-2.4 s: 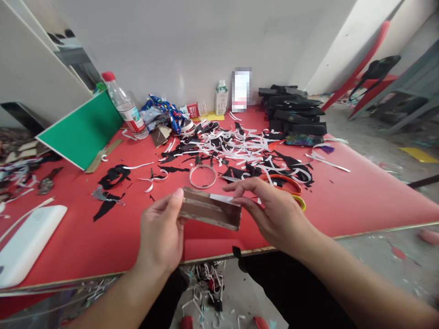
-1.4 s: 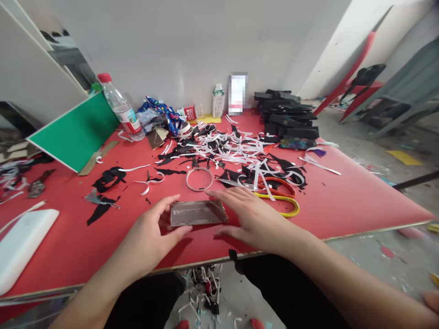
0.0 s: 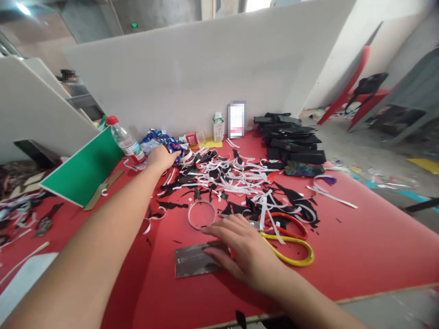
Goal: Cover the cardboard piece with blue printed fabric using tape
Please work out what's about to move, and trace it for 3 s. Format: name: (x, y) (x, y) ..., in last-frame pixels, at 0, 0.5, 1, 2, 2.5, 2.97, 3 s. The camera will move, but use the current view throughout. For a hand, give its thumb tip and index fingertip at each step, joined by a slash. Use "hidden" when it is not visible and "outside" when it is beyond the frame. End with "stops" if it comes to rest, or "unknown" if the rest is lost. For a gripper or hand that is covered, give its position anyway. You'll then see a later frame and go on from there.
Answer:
blue printed fabric piece: hidden hidden hidden (226, 98) (174, 198) (191, 161) (191, 162)
crumpled bundle of blue printed fabric: (163, 145) (165, 80) (160, 102) (152, 136) (144, 137) stops
left hand: (179, 152)/(171, 152) (135, 45)/(141, 68) unknown
right hand: (207, 248)/(203, 235) (206, 234)/(203, 217) (220, 210)/(220, 202) (209, 45)/(201, 33) unknown

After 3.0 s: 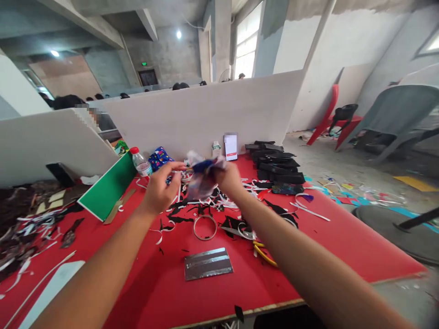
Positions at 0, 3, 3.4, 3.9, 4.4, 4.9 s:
rectangular cardboard piece: (208, 264) (208, 264) (203, 266) (196, 269) (219, 228) (207, 226)
blue printed fabric piece: (199, 184) (150, 283) (154, 273) (158, 268) (174, 284) (210, 282)
left hand: (180, 174)/(184, 169) (109, 272)/(128, 251) (115, 275)/(109, 280) (153, 295)/(156, 291) (200, 302)/(206, 292) (219, 278)/(217, 247)

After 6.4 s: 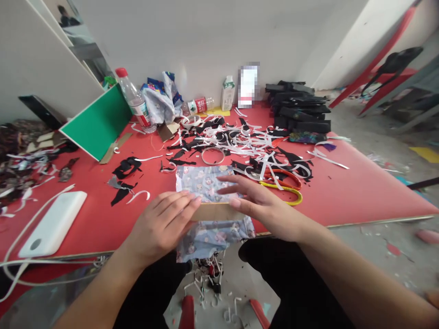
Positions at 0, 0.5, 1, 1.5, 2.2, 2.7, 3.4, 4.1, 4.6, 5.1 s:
rectangular cardboard piece: (214, 212) (203, 218) (195, 217) (203, 223) (204, 223) (221, 195) (201, 214) (216, 207) stops
blue printed fabric piece: (211, 210) (210, 191) stops
left hand: (191, 219)/(204, 202) (194, 249)/(191, 202) (194, 251)/(190, 196) (192, 254)/(189, 195) (192, 254)/(188, 195) (189, 244)/(189, 195) (191, 227)/(204, 208) (202, 220)/(218, 210) stops
right hand: (226, 203)/(218, 178) (216, 230)/(206, 212) (201, 229)/(195, 212) (207, 232)/(200, 220) (208, 232)/(202, 222) (218, 211)/(211, 192) (202, 234)/(199, 206) (251, 193)/(234, 184) (246, 196)/(232, 189) (242, 200)/(230, 191)

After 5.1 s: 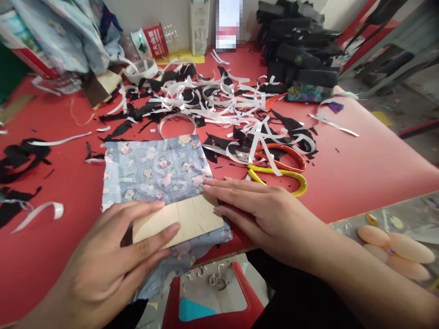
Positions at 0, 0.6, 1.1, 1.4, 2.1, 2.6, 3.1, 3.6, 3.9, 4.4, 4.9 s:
left hand: (155, 239)/(180, 225) (151, 243)/(179, 228) (148, 241)/(179, 229) (154, 243)/(182, 230) (147, 247)/(174, 229) unknown
right hand: (218, 205)/(199, 190) (230, 197)/(199, 187) (231, 200)/(198, 187) (231, 199)/(199, 186) (224, 204)/(197, 187) (239, 203)/(212, 193) (241, 223)/(230, 228) (243, 231)/(229, 231) (243, 230)/(228, 230) (245, 233)/(229, 233) (245, 233)/(230, 235)

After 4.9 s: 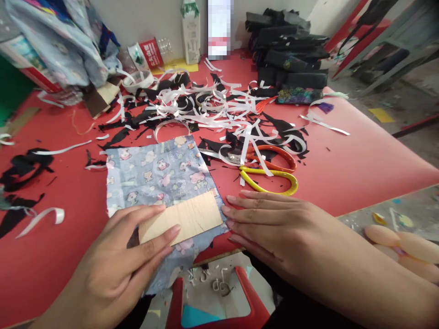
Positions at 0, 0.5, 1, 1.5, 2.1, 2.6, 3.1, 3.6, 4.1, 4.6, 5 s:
blue printed fabric piece: (163, 196) (163, 196) (163, 196) (162, 193) (150, 196) (154, 229) (163, 209) (177, 173) (180, 197) (189, 198) (195, 195)
left hand: (156, 240)/(182, 228) (159, 244)/(183, 230) (173, 293)/(167, 235) (207, 270)/(192, 207) (129, 266)/(161, 233) (116, 243)/(140, 211) (120, 180)/(124, 181) (180, 218)/(184, 194) (157, 217)/(170, 210) (189, 234)/(196, 239) (192, 234)/(197, 228)
right hand: (235, 233)/(223, 235) (202, 268)/(191, 219) (193, 260)/(186, 221) (208, 262)/(187, 221) (195, 268)/(171, 240) (164, 238)/(171, 206) (204, 204)/(202, 194) unknown

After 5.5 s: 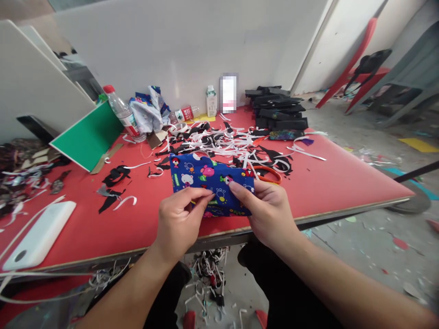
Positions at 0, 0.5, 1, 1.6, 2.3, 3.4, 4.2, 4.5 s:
left hand: (210, 195)/(214, 197) (209, 195)/(213, 194) (209, 195)/(213, 193) (210, 197)/(214, 198) (209, 197)/(213, 192) (206, 198)/(214, 189) (204, 194)/(205, 200) (199, 193)/(202, 199)

